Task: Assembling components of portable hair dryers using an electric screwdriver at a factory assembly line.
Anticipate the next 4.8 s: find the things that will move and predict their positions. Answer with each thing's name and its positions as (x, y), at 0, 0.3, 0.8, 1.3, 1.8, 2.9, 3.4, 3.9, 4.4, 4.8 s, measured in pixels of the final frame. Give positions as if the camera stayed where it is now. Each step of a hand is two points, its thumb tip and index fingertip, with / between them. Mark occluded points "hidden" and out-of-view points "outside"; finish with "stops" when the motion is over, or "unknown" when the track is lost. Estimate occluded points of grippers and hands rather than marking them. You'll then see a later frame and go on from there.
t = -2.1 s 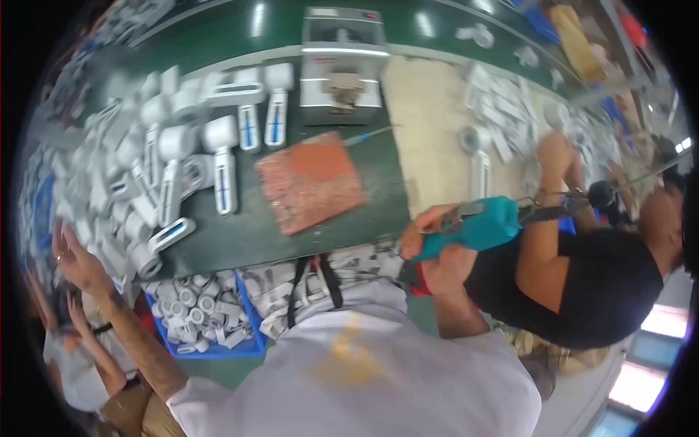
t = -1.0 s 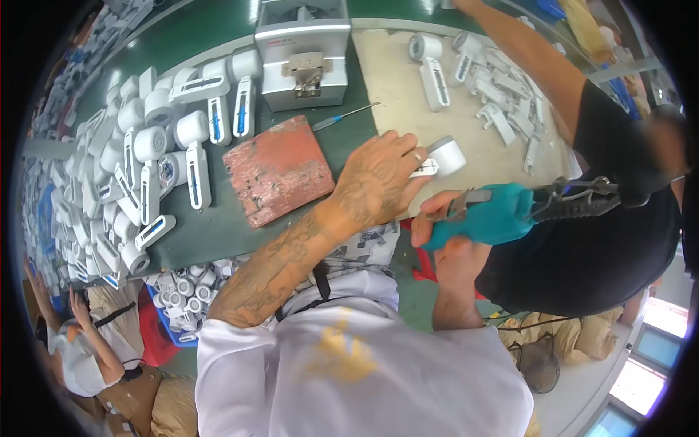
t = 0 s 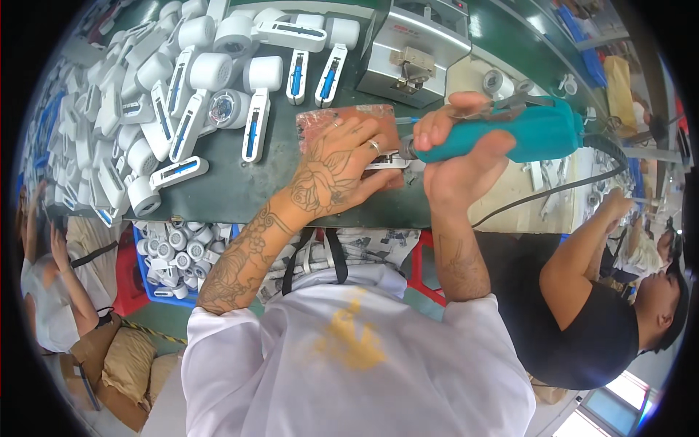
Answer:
teal electric screwdriver: (502, 135) (504, 133) (507, 125) (508, 128) (525, 103) (487, 71) (480, 76) (548, 142) (436, 110) (436, 110)
small blue-handled screwdriver: (407, 120) (407, 120) (407, 120) (407, 120) (407, 120) (407, 120) (407, 120) (407, 120) (407, 120) (429, 139)
white portable hair dryer: (393, 162) (393, 162) (398, 158) (399, 158) (405, 145) (397, 138) (404, 140) (417, 147) (346, 105) (347, 111)
left hand: (392, 174)/(388, 147) (392, 173)/(382, 151) (393, 173)/(376, 157) (393, 172)/(386, 150) (392, 152)/(392, 131) (389, 139)/(383, 126) (389, 135)/(388, 122) (388, 152)/(386, 121) (319, 113)/(326, 92) (328, 122)/(327, 101)
right hand: (518, 151)/(448, 95) (518, 152)/(451, 98) (510, 143)/(444, 91) (505, 147)/(440, 94) (526, 103)/(459, 60) (472, 60)/(430, 61) (452, 64)/(421, 75) (535, 120)/(513, 99) (411, 138)/(417, 124) (429, 155)/(433, 144)

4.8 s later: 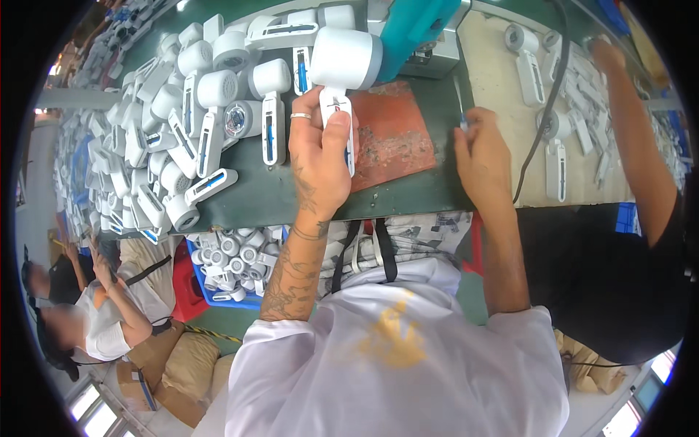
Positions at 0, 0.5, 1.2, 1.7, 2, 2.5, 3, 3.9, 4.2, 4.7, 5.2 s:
small blue-handled screwdriver: (462, 113) (431, 176) (404, 150) (404, 150) (403, 149) (397, 140) (404, 146) (395, 146) (391, 144) (438, 148) (479, 112)
white portable hair dryer: (339, 96) (348, 92) (374, 101) (371, 100) (370, 102) (373, 103) (379, 109) (378, 111) (379, 111) (381, 116) (383, 121)
left hand: (340, 112)/(337, 91) (377, 114)/(342, 91) (388, 125)/(358, 90) (378, 127)/(354, 92) (379, 128)/(354, 93) (394, 128)/(357, 94) (387, 133)/(360, 100) (386, 132)/(359, 101) (389, 134)/(360, 101) (373, 133)/(363, 111) (375, 136)/(368, 112)
right hand: (465, 131)/(468, 118) (434, 188)/(432, 176) (428, 169)/(413, 146) (423, 171)/(412, 145) (426, 169)/(411, 146) (422, 169)/(406, 145) (429, 176)/(415, 150) (420, 175)/(408, 155) (414, 173)/(400, 150) (448, 167)/(447, 142) (482, 120)/(489, 104)

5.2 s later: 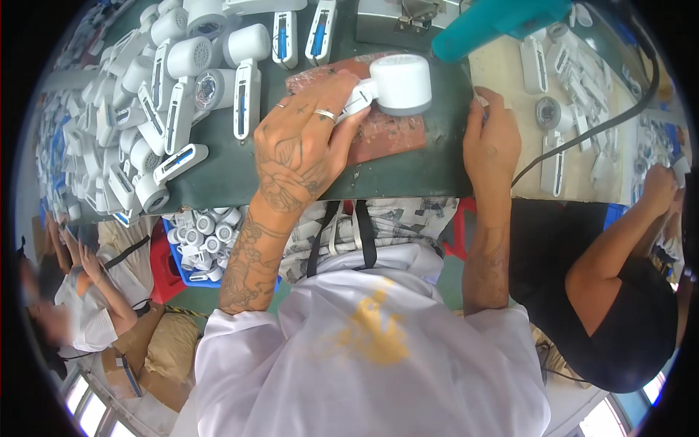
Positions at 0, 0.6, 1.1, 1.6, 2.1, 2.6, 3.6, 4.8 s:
teal electric screwdriver: (497, 22) (542, 55) (603, 104) outside (553, 16) (549, 59) (586, 201) (577, 223)
small blue-handled screwdriver: (475, 93) (458, 85) stops
white portable hair dryer: (368, 93) (400, 90) (422, 106) (417, 106) (420, 106) (416, 104) (385, 121) hidden
left hand: (359, 109)/(353, 82) (378, 104)/(381, 75) (407, 157)/(421, 76) (412, 134)/(410, 70) (405, 113)/(403, 88) (399, 110)/(402, 85) (359, 148)/(346, 123) (440, 40)/(426, 3)
right hand: (478, 101)/(487, 86) (526, 51)/(509, 32) (619, 87)/(553, 48) outside outside (530, 20)/(457, 23) (610, 235)/(553, 154) (568, 259)/(524, 180)

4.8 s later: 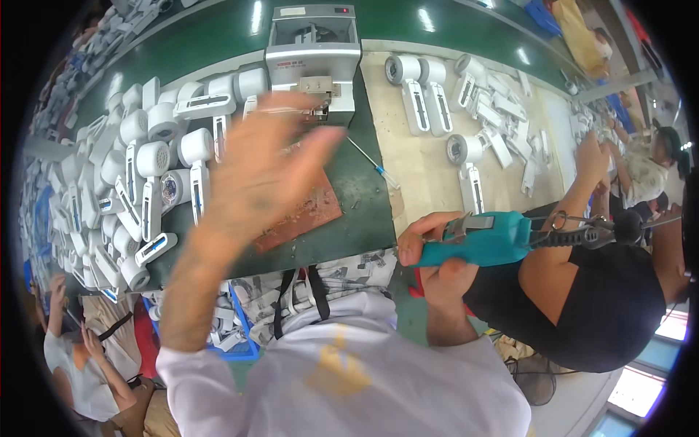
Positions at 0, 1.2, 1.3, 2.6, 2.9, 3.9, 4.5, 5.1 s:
teal electric screwdriver: (476, 241) (417, 104) (408, 87) (334, 81) (334, 78) (370, 88) (348, 112) (443, 201)
white portable hair dryer: (411, 91) (313, 176) (311, 174) (312, 174) (310, 173) (313, 170) (310, 171) (319, 190)
left hand: (316, 132)/(302, 101) (294, 183)/(303, 162) (293, 182)/(301, 161) (306, 187)/(302, 158) (307, 186)/(298, 159) (303, 184)/(303, 157) (301, 183)/(297, 158) (312, 215)/(295, 192)
right hand: (455, 278)/(414, 222) (435, 121)/(361, 103) (416, 94)/(351, 85) (308, 85)/(299, 102) (311, 80)/(301, 103) (350, 75)/(316, 89) (327, 111)/(311, 122) (474, 217)/(401, 175)

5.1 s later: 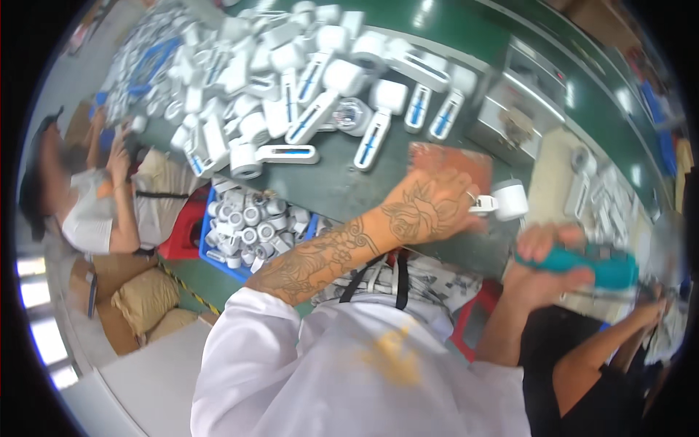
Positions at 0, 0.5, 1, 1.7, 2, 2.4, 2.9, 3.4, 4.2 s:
teal electric screwdriver: (579, 265) (557, 294) (551, 294) (561, 342) (567, 323) (586, 245) (580, 102) (582, 140) (570, 104)
white portable hair dryer: (487, 203) (193, 118) hidden hidden hidden hidden hidden hidden hidden
white portable hair dryer: (580, 184) (580, 184) (580, 184) (580, 166) (574, 179) (489, 190) stops
left hand: (469, 218)/(468, 192) (186, 129)/(210, 131) (179, 99)/(175, 99) (584, 195)/(572, 169) (569, 195)/(564, 174) (483, 197)/(480, 181) (485, 193)/(485, 178) stops
right hand: (592, 287)/(561, 231) (559, 318)/(535, 266) (539, 307)/(514, 263) (553, 359)/(532, 310) (555, 342)/(540, 288) (595, 259)/(565, 213) (570, 88)/(545, 88) (566, 121)/(539, 120) (559, 90)/(533, 95)

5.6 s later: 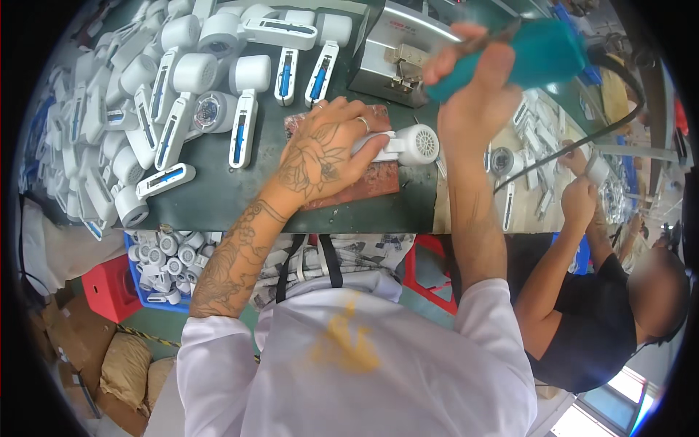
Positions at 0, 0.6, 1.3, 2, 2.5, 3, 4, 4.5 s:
teal electric screwdriver: (510, 60) (483, 48) (490, 111) (535, 223) (496, 219) (495, 241) (516, 249) (533, 83)
white portable hair dryer: (391, 146) (384, 143) (387, 145) (393, 172) (42, 198) hidden hidden hidden
white portable hair dryer: (478, 125) (478, 125) (478, 125) (478, 125) (478, 125) (478, 125) (475, 126) (390, 148)
left hand: (379, 143)/(375, 134) (369, 140)/(371, 128) (380, 151)/(377, 130) (372, 182)/(373, 153) (46, 192)/(41, 198) (37, 203)/(36, 199) (466, 140)/(460, 117) (374, 152)/(372, 132)
right hand: (488, 38)/(447, 36) (452, 32)/(418, 39) (466, 116)/(428, 107) (551, 240)/(512, 181) (506, 241)/(461, 195) (494, 261)/(452, 210) (503, 273)/(472, 222) (540, 82)/(480, 45)

